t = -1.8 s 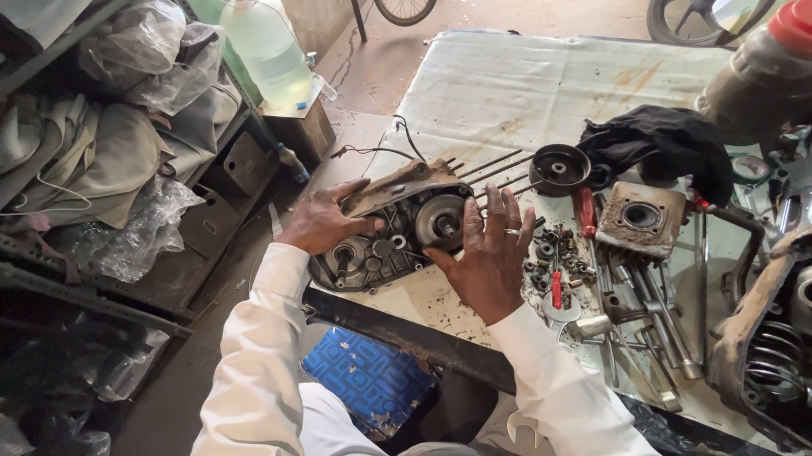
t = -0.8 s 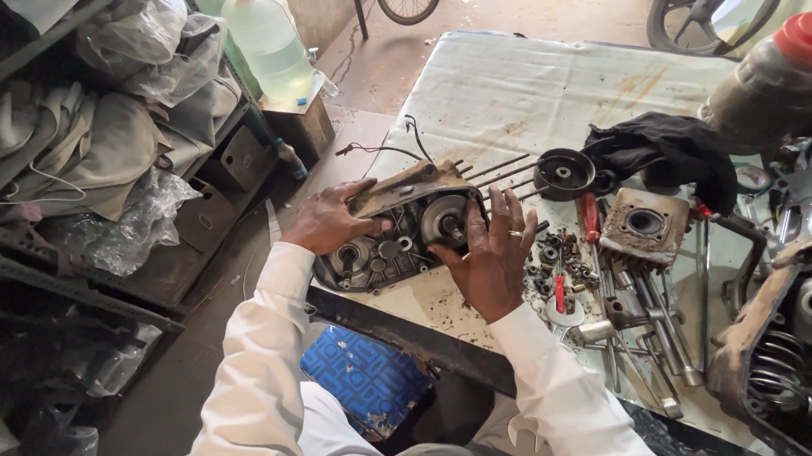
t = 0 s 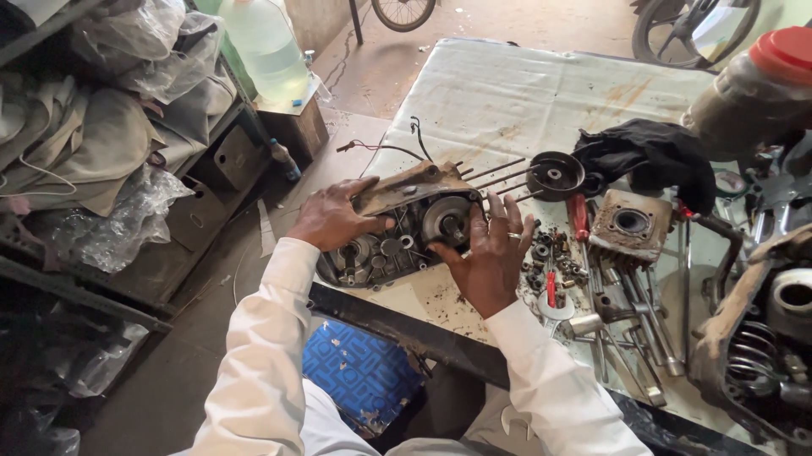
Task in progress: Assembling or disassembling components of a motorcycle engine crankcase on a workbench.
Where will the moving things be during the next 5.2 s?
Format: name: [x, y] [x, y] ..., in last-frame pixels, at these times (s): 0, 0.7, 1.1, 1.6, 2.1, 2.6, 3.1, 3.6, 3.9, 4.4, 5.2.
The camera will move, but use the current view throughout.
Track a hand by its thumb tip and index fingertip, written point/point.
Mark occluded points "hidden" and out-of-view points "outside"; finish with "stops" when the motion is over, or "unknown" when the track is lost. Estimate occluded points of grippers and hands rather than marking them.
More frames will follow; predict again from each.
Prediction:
thin metal ring washer: hidden [520, 334] [520, 334] [520, 334] [520, 334] [521, 337] [504, 301] [511, 268] [466, 270] [461, 255] hidden
left hand: [394, 228]/[372, 178] [397, 237]/[376, 184] [397, 243]/[372, 177] [392, 249]/[346, 175] [388, 245]/[348, 176] [386, 235]/[347, 178] [379, 232]/[344, 179] [383, 234]/[351, 182] [375, 237]/[343, 184] stops
right hand: [432, 248]/[475, 207] [509, 290]/[545, 258] [499, 292]/[532, 261] [451, 350]/[458, 340] [470, 388]/[484, 392] [523, 343]/[530, 332] [502, 301]/[504, 303] [521, 273]/[514, 264] [479, 272]/[480, 261] [466, 253]/[469, 248] [447, 249]/[455, 236]

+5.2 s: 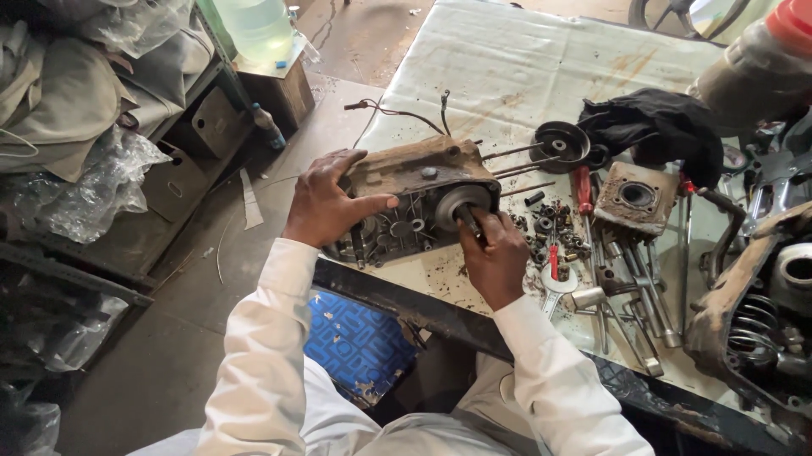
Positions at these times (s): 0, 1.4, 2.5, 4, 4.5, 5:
engine crankcase with long studs: [412, 203] [410, 195] [407, 201] hidden hidden [373, 213]
right hand: [463, 223]/[472, 209] [476, 242]/[482, 227] [595, 287]/[607, 283] outside outside outside

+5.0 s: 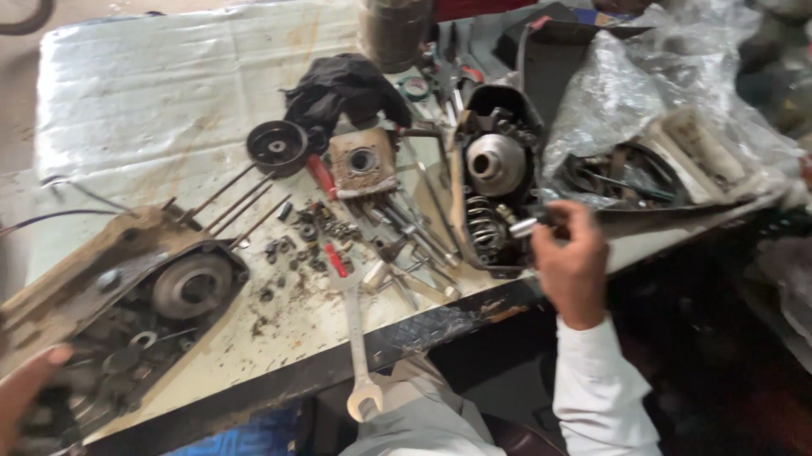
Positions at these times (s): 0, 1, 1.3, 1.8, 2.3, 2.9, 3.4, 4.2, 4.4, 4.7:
engine crankcase with long studs: [121, 317] [119, 294] [115, 293] stops
shiny metal sleeve: [523, 228] [360, 297] [365, 290] [324, 285] [291, 290] [247, 291] [239, 290] [201, 284] [207, 282] [208, 283]
round metal hub: [548, 223] [384, 233] [371, 258] stops
left hand: [61, 357]/[59, 338] [80, 321]/outside [76, 318]/outside [74, 323]/outside [69, 325]/outside [69, 321]/outside [71, 321]/outside stops
right hand: [540, 223]/[551, 207] [394, 247]/[397, 229] [362, 301]/[364, 276] [348, 277]/[318, 268] [289, 305]/[288, 278] [276, 279]/[261, 273] [231, 303]/[238, 274] [208, 294]/[202, 269] [203, 295]/[208, 264] [218, 304]/[227, 279]

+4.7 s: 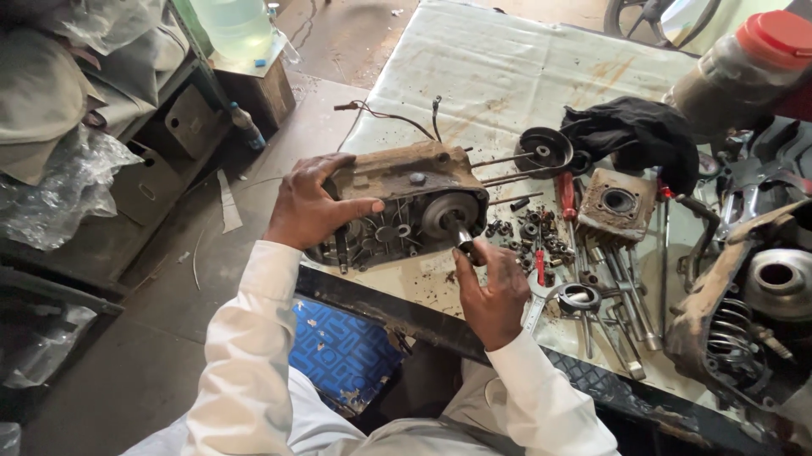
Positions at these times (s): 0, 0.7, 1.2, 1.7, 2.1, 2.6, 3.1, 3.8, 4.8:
right hand: [456, 255]/[476, 241] [456, 243]/[472, 231] [531, 287]/[536, 277] [561, 217]/[560, 213] [547, 228]/[538, 219] [553, 219]/[545, 222] [545, 224]/[538, 217] [564, 229]/[553, 220] [578, 233]/[566, 227]

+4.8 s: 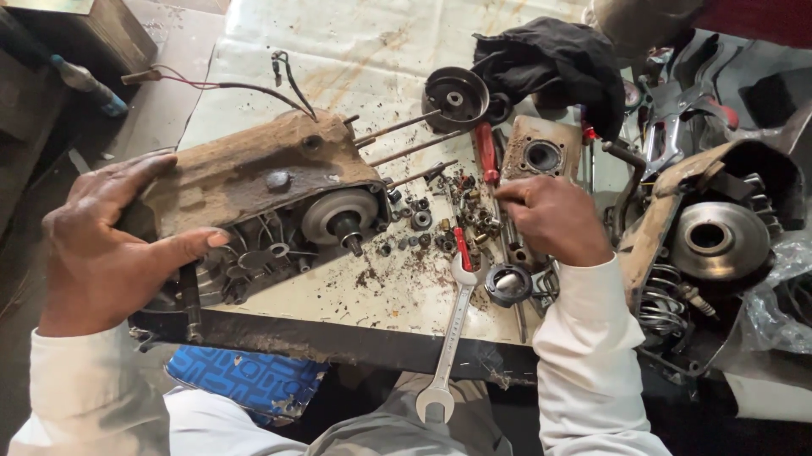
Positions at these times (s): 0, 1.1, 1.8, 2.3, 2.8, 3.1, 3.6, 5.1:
small metal nut: hidden hidden [408, 240] [398, 261] [386, 283] [367, 256] [356, 255] [354, 251]
right hand: [507, 204]/[493, 197] [466, 201]/[474, 204] [428, 244]/[420, 234] [464, 373]/[448, 370] [407, 282]/[403, 266] [382, 249]/[383, 240] [375, 247]/[376, 236] [369, 243]/[370, 235]

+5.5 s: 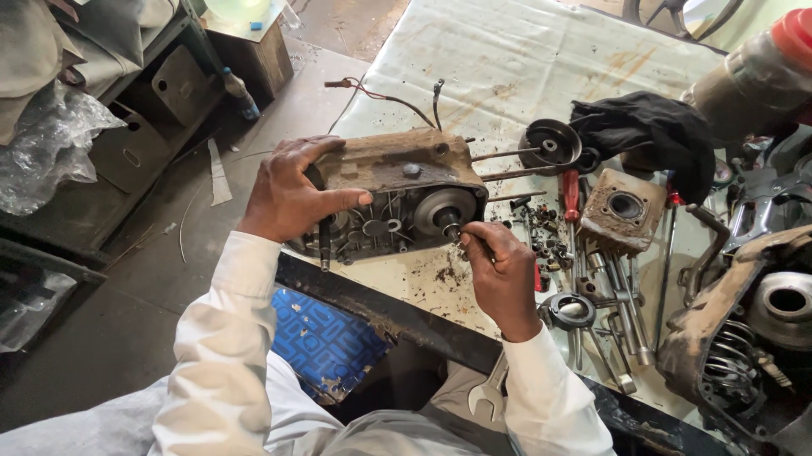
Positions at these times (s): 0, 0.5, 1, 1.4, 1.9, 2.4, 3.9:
right hand: [463, 235]/[466, 229] [464, 235]/[464, 228] [463, 233]/[467, 225] [461, 232]/[466, 224] [597, 258]/[607, 238] [477, 306]/[500, 269] [565, 338]/[592, 316]

